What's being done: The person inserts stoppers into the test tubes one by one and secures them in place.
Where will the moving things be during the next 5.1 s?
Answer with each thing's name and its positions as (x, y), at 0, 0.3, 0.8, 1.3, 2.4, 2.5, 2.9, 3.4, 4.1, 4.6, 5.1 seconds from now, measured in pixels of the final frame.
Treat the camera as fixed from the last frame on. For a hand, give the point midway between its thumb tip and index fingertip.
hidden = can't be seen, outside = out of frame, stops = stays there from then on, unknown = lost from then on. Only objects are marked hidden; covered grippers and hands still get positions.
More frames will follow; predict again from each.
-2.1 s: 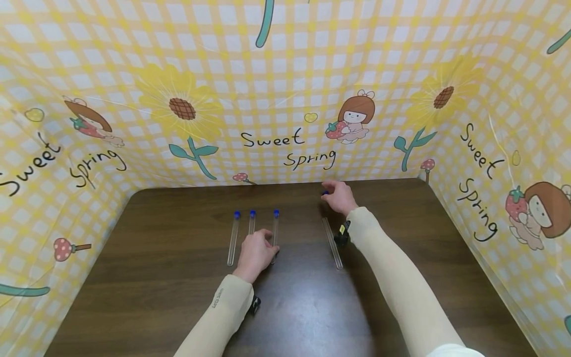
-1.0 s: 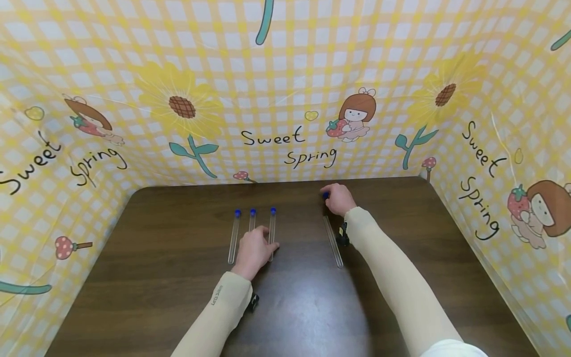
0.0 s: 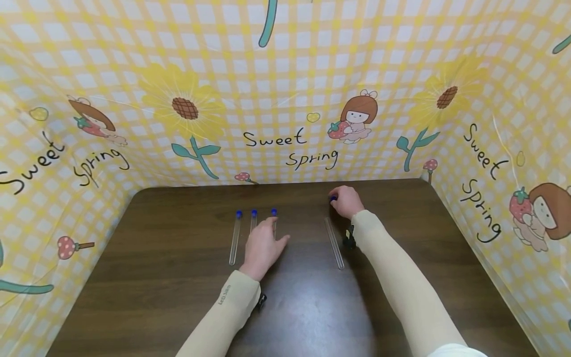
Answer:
clear test tube: (335, 243) (335, 243) (335, 243) (335, 243) (335, 243) (335, 243) (335, 243) (329, 239) (326, 234) (321, 230) (316, 227)
blue stopper: (333, 198) (335, 197) (339, 197) (341, 196) (347, 198) stops
left hand: (274, 226) (277, 226) (282, 228) (294, 233) (323, 236) (324, 237) (325, 238) (318, 240) (313, 241) (310, 236) (306, 230)
right hand: (320, 198) (322, 197) (324, 197) (327, 198) (333, 200) stops

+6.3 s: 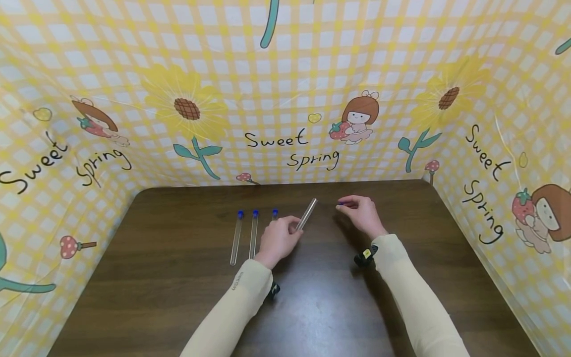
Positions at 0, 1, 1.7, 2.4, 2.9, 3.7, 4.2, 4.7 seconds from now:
blue stopper: (342, 204) (329, 207) (321, 204) (316, 206) stops
right hand: (327, 204) (319, 204) (311, 201) (306, 202) (304, 201) (296, 205) stops

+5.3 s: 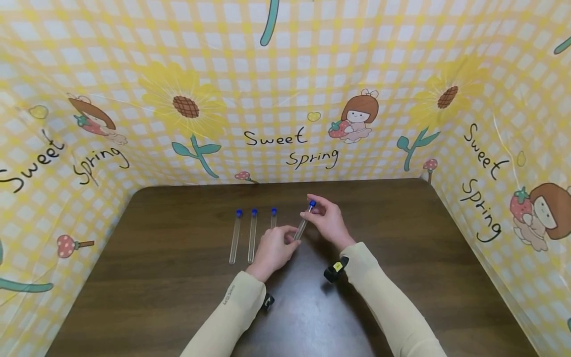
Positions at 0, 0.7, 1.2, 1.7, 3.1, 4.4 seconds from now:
blue stopper: (312, 203) (312, 201) (311, 200) (311, 198) (309, 192) (293, 210)
right hand: (294, 204) (295, 204) (294, 202) (292, 201) (295, 194) (305, 197)

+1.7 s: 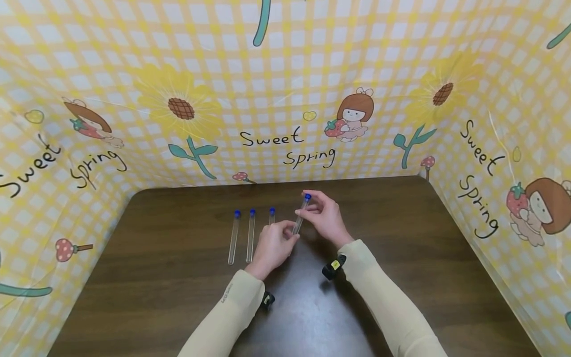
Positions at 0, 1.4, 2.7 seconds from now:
blue stopper: (308, 197) (307, 191) (291, 210)
right hand: (290, 201) (292, 193) (302, 197)

